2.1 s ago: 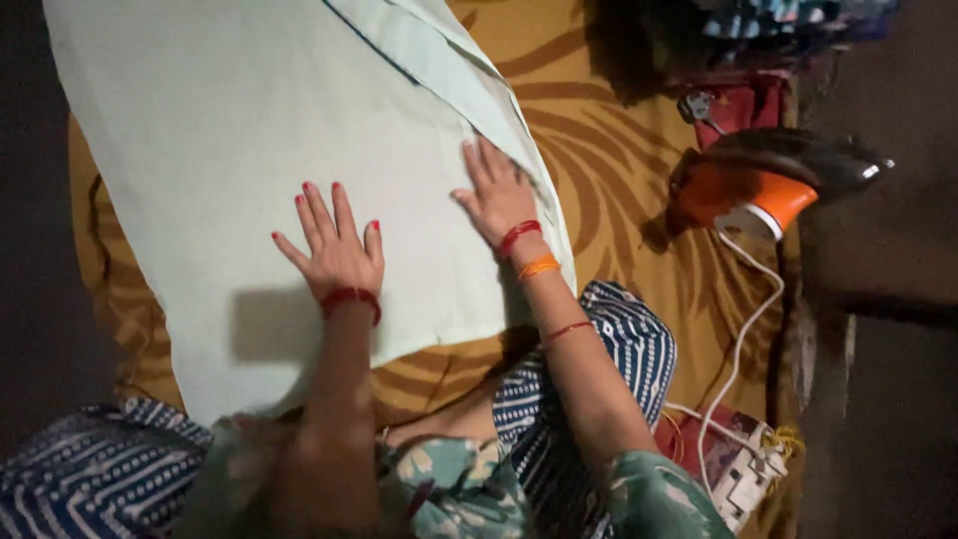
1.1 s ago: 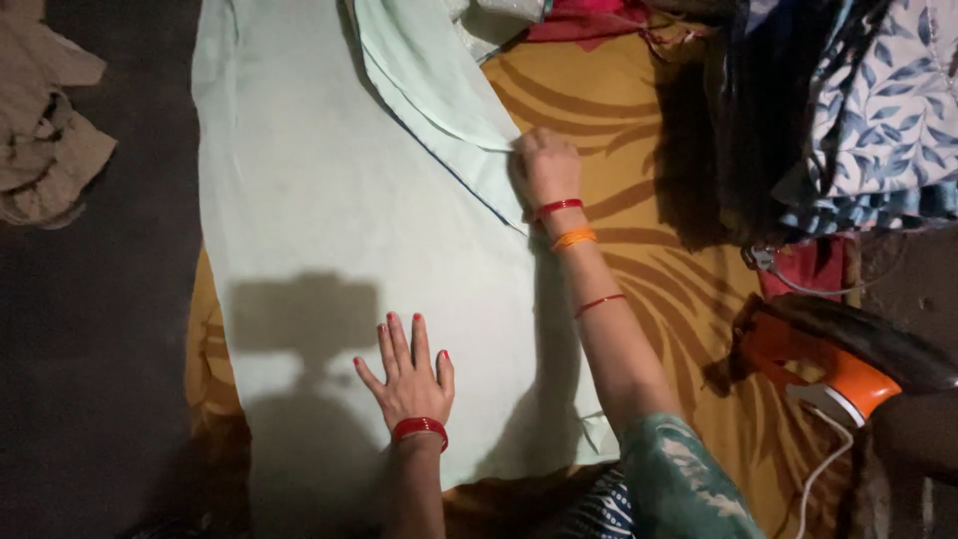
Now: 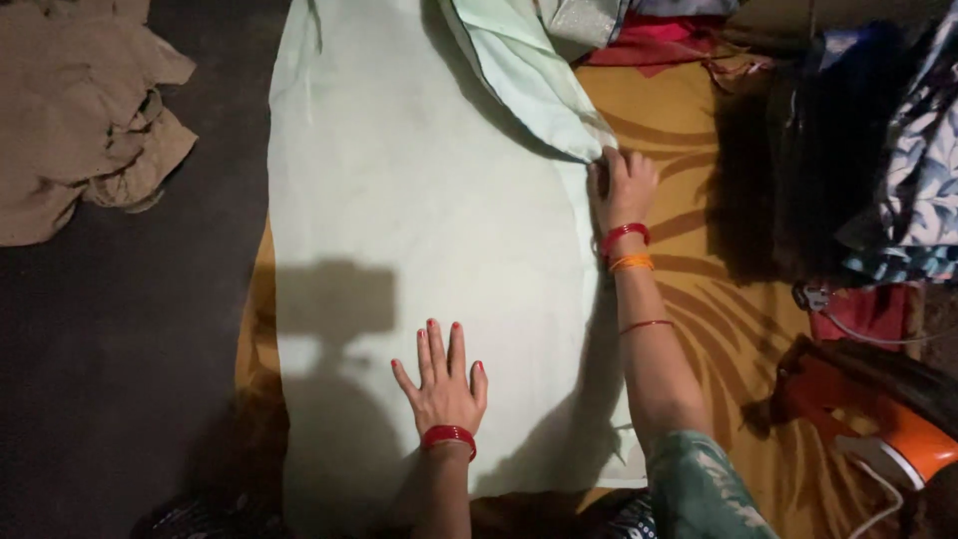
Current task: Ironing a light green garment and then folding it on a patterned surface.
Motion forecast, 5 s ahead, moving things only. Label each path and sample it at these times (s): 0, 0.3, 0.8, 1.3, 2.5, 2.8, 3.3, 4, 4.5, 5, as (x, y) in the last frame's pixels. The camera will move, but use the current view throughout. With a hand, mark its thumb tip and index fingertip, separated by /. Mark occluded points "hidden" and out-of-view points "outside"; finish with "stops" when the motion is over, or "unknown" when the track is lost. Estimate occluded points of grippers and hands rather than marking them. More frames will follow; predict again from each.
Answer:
light green garment: (434, 225) (433, 226) (435, 227) (436, 216) (438, 233) (439, 247) (443, 242) (443, 229) (445, 225) (451, 255)
left hand: (474, 364)/(453, 325) (475, 368)/(453, 326) (475, 368)/(453, 327) (472, 365)/(450, 324) (476, 357)/(455, 317) (477, 359)/(452, 319) (422, 438)/(394, 395) (427, 446)/(399, 399) (427, 445)/(397, 398) (420, 448)/(392, 404)
right hand: (591, 167)/(604, 146) (589, 185)/(582, 166) (589, 149)/(593, 128) (615, 128)/(630, 126) (574, 226)/(612, 188) (521, 344)/(551, 297) (645, 378)/(649, 365) (655, 391)/(666, 379) (686, 393)/(693, 384) (605, 370)/(645, 326)

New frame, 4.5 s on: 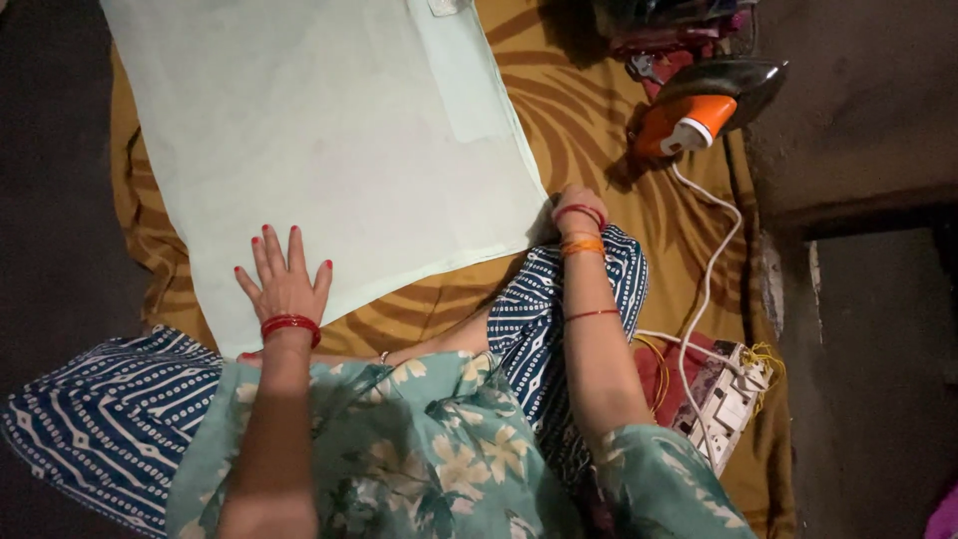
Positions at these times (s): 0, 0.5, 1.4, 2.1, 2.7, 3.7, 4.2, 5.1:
light green garment: (311, 82) (319, 97) (313, 114) (353, 104) (324, 100) (325, 118) (313, 100) (320, 104)
left hand: (327, 266)/(291, 228) (321, 268)/(285, 232) (140, 188)/(128, 188) (150, 116)/(142, 74) unknown
right hand: (559, 206)/(566, 200) (478, 186)/(504, 141) (295, 191)/(286, 156) (195, 57)/(189, 48) (186, 101)/(177, 86) (415, 194)/(428, 153) (454, 207)/(475, 169) (466, 203)/(499, 170)

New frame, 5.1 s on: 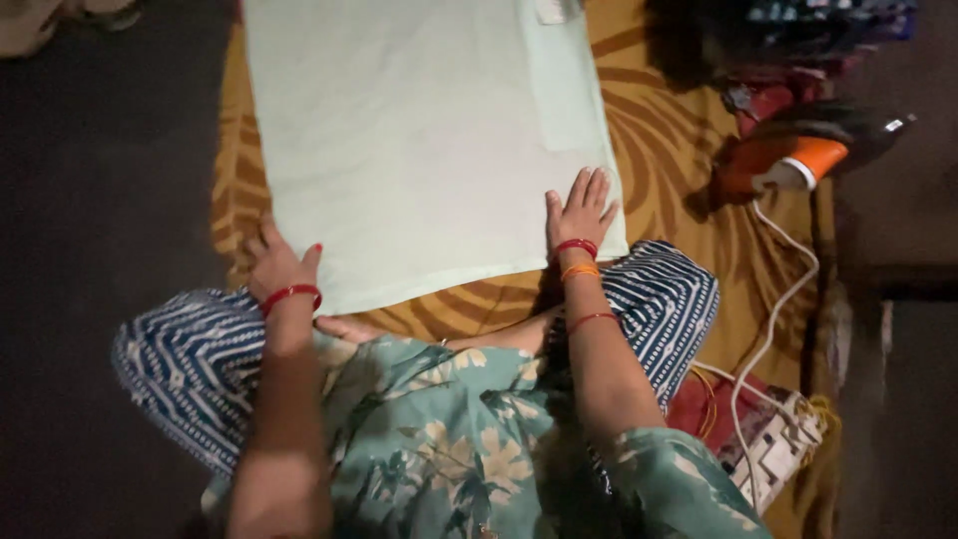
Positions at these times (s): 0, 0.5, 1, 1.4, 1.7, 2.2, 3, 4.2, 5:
orange electric iron: (804, 147) (804, 147) (802, 123) (791, 138) (763, 124) (680, 113) (680, 106) (692, 119) (692, 119)
white power strip with yellow wire: (778, 454) (778, 454) (778, 454) (778, 454) (778, 454) (778, 454) (778, 454) (835, 261) (846, 230)
left hand: (319, 250)/(262, 215) (362, 247)/(327, 207) (475, 245)/(444, 182) (470, 255)/(438, 186) (470, 258)/(439, 189) (474, 259)/(442, 192) (485, 257)/(465, 196) (499, 279)/(492, 217) (499, 282)/(490, 220)
right hand: (544, 193)/(580, 166) (635, 185)/(681, 184) (759, 131)/(771, 141) (741, 162)/(760, 165) (728, 159)/(756, 154) (711, 137)/(707, 121) (658, 151)/(692, 144) (760, 257)/(855, 232) (751, 240)/(816, 232)

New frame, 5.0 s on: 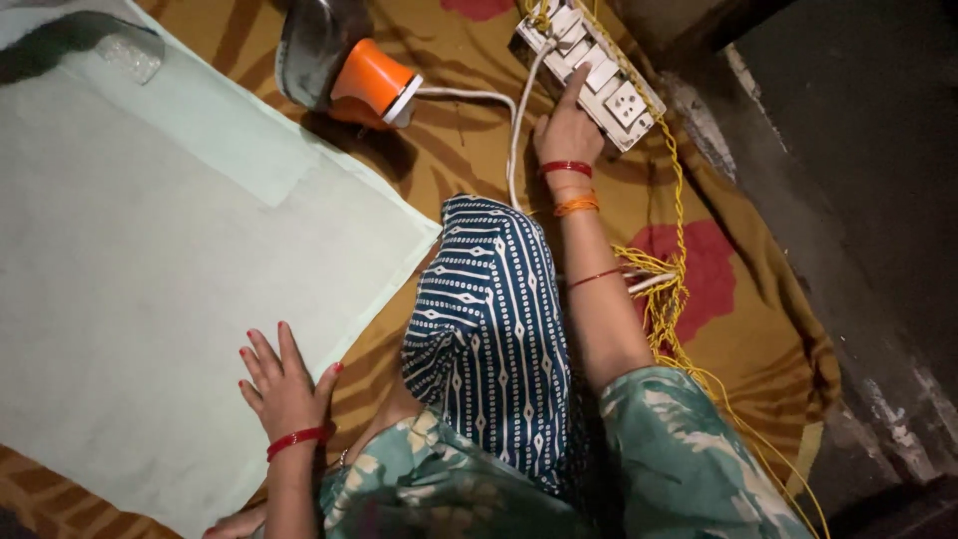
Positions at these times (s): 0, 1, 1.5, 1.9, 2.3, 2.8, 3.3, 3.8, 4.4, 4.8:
orange electric iron: (352, 75) (352, 75) (352, 75) (365, 82) (356, 95) (363, 80) (367, 75) (360, 70) stops
left hand: (341, 364)/(279, 322) (343, 367)/(282, 323) (341, 369)/(283, 326) (343, 371)/(285, 329) (390, 180)/(388, 155) (369, 127)/(389, 126) (377, 134)/(366, 105) (379, 112)/(400, 84) (382, 115)/(396, 101) (384, 116)/(396, 101)
right hand: (548, 116)/(596, 64) (558, 130)/(604, 67) (456, 71)/(476, 37) (398, 119)/(424, 93) (399, 119)/(413, 98) (391, 126)/(417, 103) (389, 144)/(435, 83) (383, 131)/(397, 100) (377, 129)/(386, 107) (377, 129)/(383, 102)

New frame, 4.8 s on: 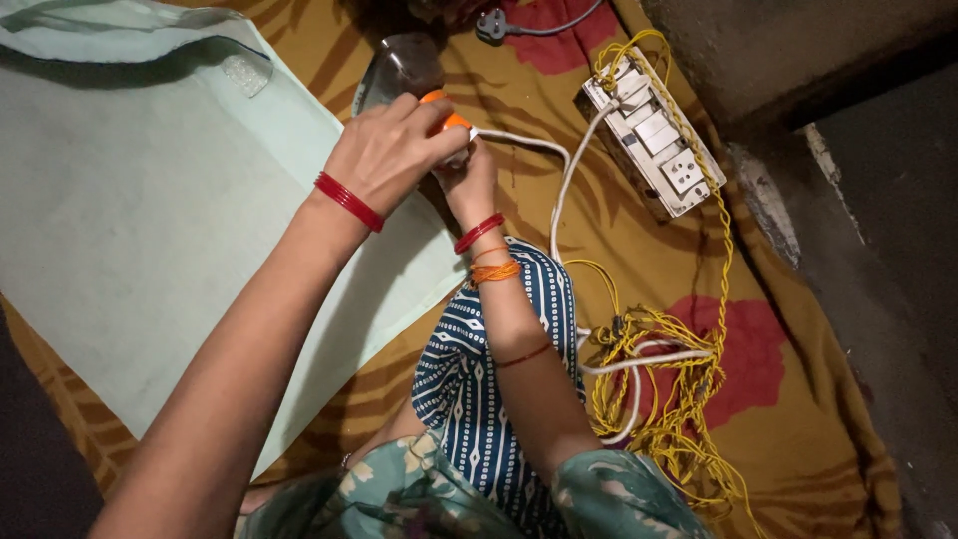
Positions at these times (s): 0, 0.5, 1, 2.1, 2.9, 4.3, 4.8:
orange electric iron: (419, 102) (417, 101) (417, 107) (455, 103) (480, 118) (476, 92) (472, 94)
left hand: (437, 146)/(449, 134) (433, 139)/(447, 131) (437, 140)/(446, 136) (325, 363)/(279, 312) (328, 369)/(281, 315) (341, 128)/(375, 94) (358, 122)/(384, 92)
right hand: (434, 154)/(444, 130) (428, 156)/(444, 135) (429, 158)/(444, 136) (459, 127)/(480, 106) (491, 126)/(501, 103) (477, 120)/(479, 83) (478, 107)/(477, 81)

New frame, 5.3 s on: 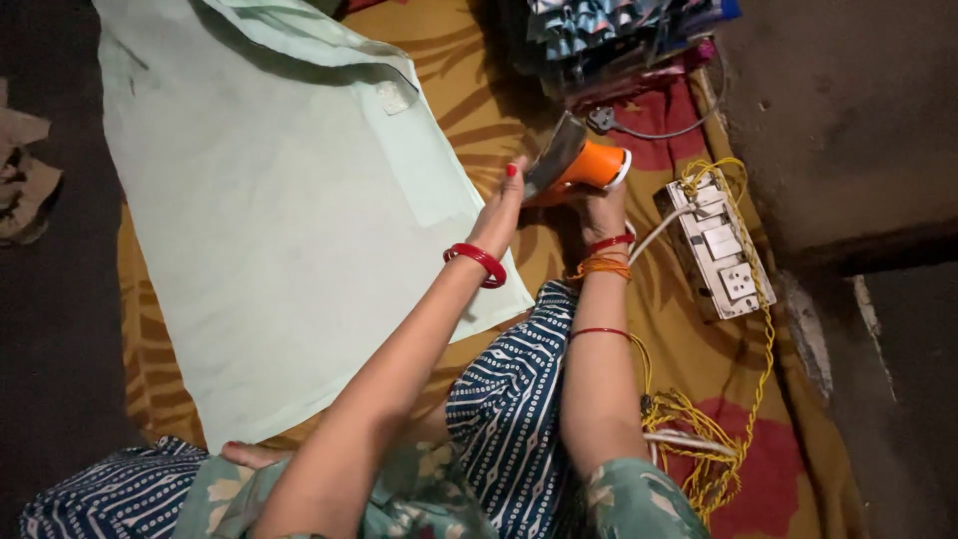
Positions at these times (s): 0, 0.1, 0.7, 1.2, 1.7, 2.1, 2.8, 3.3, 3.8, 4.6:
orange electric iron: (579, 165) (578, 166) (576, 166) (574, 166) (574, 165) (551, 176) (411, 321) (374, 311) (327, 313) (245, 339)
left hand: (512, 167)/(521, 155) (505, 165)/(510, 150) (483, 158)/(496, 144) (499, 162)/(505, 145) (516, 167)/(511, 145) (441, 231)/(431, 199) (333, 394)/(289, 329) (330, 385)/(287, 331) (304, 380)/(250, 331) (250, 407)/(203, 346)
right hand: (571, 185)/(579, 155) (572, 186)/(580, 158) (574, 181)/(582, 156) (570, 182)/(575, 158) (568, 184)/(576, 158) (569, 182)/(574, 165) (396, 336)/(393, 307) (342, 310)/(377, 288) (299, 315)/(339, 295) (212, 342)/(256, 321)

